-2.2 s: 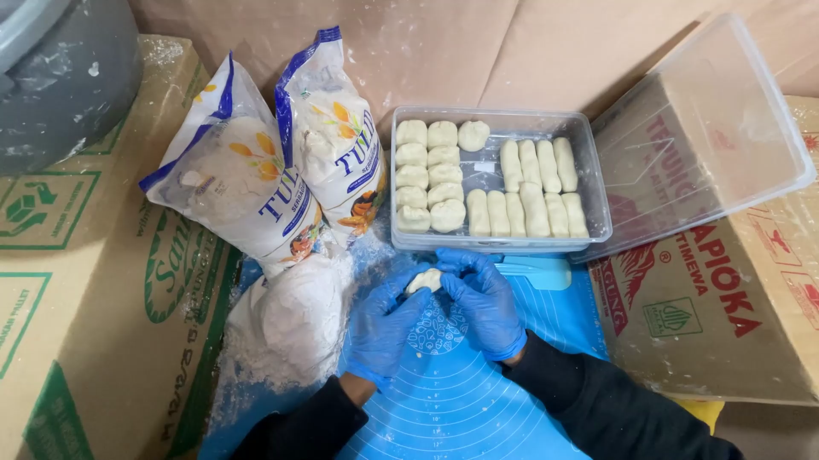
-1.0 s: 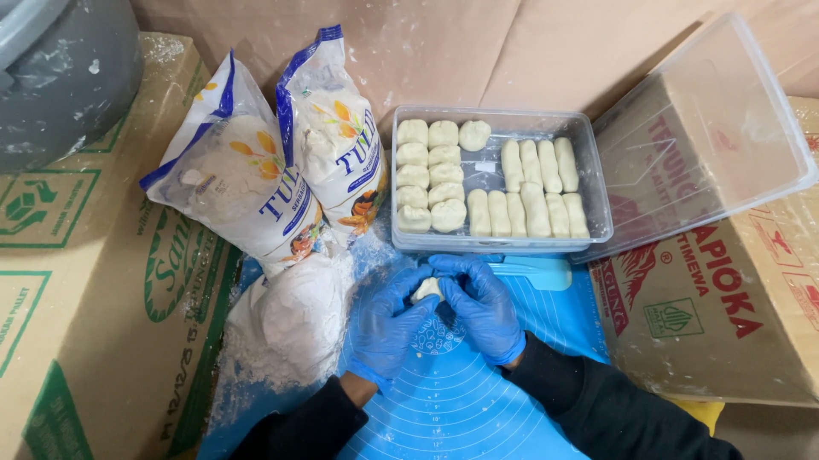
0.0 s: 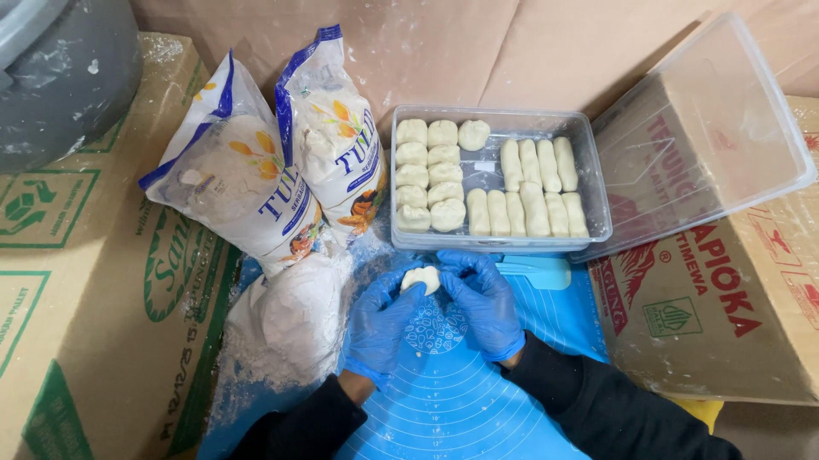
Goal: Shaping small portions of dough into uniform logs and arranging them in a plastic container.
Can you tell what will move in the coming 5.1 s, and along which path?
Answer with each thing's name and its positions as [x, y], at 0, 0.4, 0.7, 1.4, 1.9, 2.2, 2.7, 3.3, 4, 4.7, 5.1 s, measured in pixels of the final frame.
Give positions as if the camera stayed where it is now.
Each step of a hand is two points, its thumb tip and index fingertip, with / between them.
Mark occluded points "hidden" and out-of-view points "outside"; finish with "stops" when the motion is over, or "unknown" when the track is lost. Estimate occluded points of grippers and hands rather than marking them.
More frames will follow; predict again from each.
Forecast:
left hand: [422, 287]/[419, 263] [429, 289]/[427, 264] [425, 287]/[427, 264] [426, 277]/[418, 255] [430, 279]/[422, 257] [421, 286]/[423, 258] [419, 288]/[425, 261] [441, 287]/[432, 264] [441, 287]/[429, 264] [421, 283]/[409, 250] [423, 288]/[408, 251]
right hand: [442, 277]/[446, 259] [443, 278]/[446, 262] [445, 278]/[442, 261] [422, 299]/[436, 249] [422, 294]/[436, 246] [424, 295]/[435, 248] [426, 296]/[438, 248] [426, 300]/[436, 255] [420, 294]/[433, 247] [429, 282]/[433, 246] [440, 268]/[441, 250]

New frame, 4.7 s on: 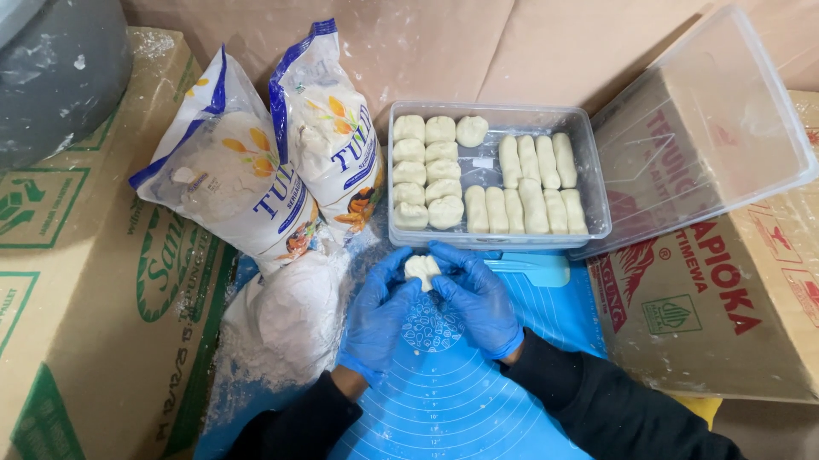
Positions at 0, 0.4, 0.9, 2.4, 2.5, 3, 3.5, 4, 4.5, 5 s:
small round dough piece: [422, 270] [422, 271] [427, 279] [424, 263] [427, 264] [422, 268] [421, 269] [426, 276] [431, 281] [484, 169]
left hand: [418, 282]/[407, 249] [421, 287]/[405, 249] [430, 288]/[423, 257] [420, 281]/[409, 252] [423, 281]/[411, 251] [419, 280]/[410, 251] [413, 274]/[410, 254] [416, 282]/[413, 261] [426, 282]/[417, 253] [418, 287]/[406, 251]
right hand: [427, 281]/[431, 245] [438, 267]/[438, 248] [438, 273]/[437, 261] [426, 276]/[436, 246] [436, 272]/[444, 245] [430, 282]/[441, 245] [421, 287]/[429, 250] [433, 283]/[430, 248] [420, 289]/[423, 263] [481, 176]/[488, 152]

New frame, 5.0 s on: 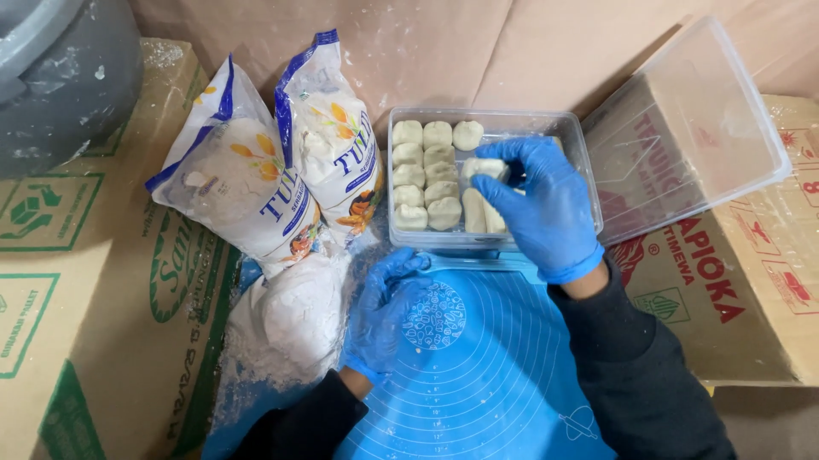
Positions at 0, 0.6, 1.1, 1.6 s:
small round dough piece: [484, 170] [468, 146] stops
right hand: [481, 176]/[487, 153] [461, 147]/[468, 132] [467, 142]/[468, 130] [517, 90]/[517, 78]

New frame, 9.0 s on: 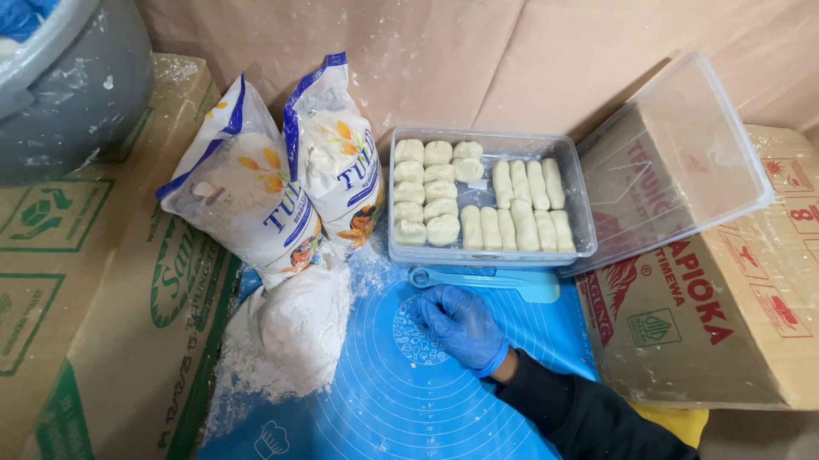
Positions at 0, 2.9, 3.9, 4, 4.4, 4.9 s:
rough lump of dough: hidden [61, 79] [426, 281] [433, 291] [419, 302] [422, 321]
right hand: [421, 297]/[419, 309] [424, 298]/[419, 309] [474, 284]/[436, 266] [474, 280]/[438, 266] [442, 291]/[429, 279] [429, 308]/[421, 290]

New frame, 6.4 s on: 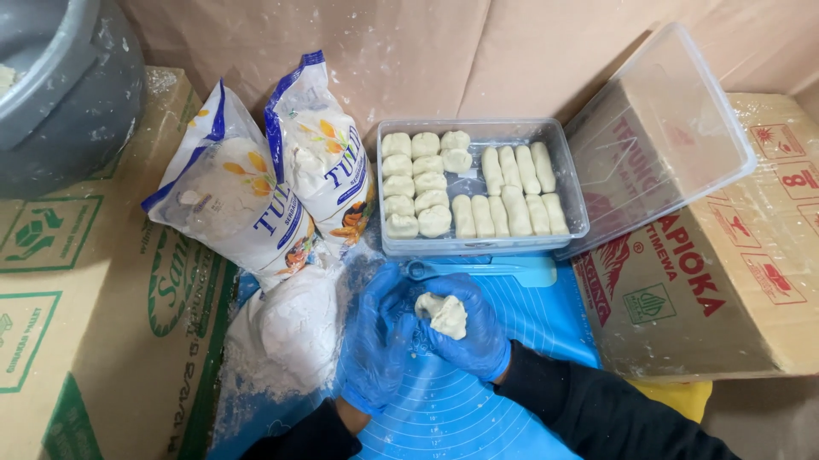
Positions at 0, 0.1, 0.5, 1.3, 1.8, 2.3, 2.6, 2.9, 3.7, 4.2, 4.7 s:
rough lump of dough: [443, 314] [430, 309] [415, 295] [407, 304] [412, 306] [408, 306] [415, 304] [419, 315] [432, 297] [413, 297] [411, 308]
left hand: [409, 314]/[391, 268] [420, 323]/[403, 272] [411, 309]/[401, 272] [402, 302]/[397, 276] [400, 301]/[406, 280] [404, 305]/[386, 273] [400, 305]/[399, 280] [393, 305]/[398, 287] [417, 311]/[403, 278] [399, 302]/[388, 280] [405, 311]/[410, 294]
right hand: [417, 323]/[431, 307] [428, 343]/[432, 279] [426, 310]/[424, 268] [416, 305]/[409, 284] [420, 305]/[418, 298] [427, 296]/[421, 272] [413, 316]/[415, 266] [406, 334]/[403, 285] [439, 293]/[447, 278] [425, 306]/[423, 274] [425, 302]/[416, 289]

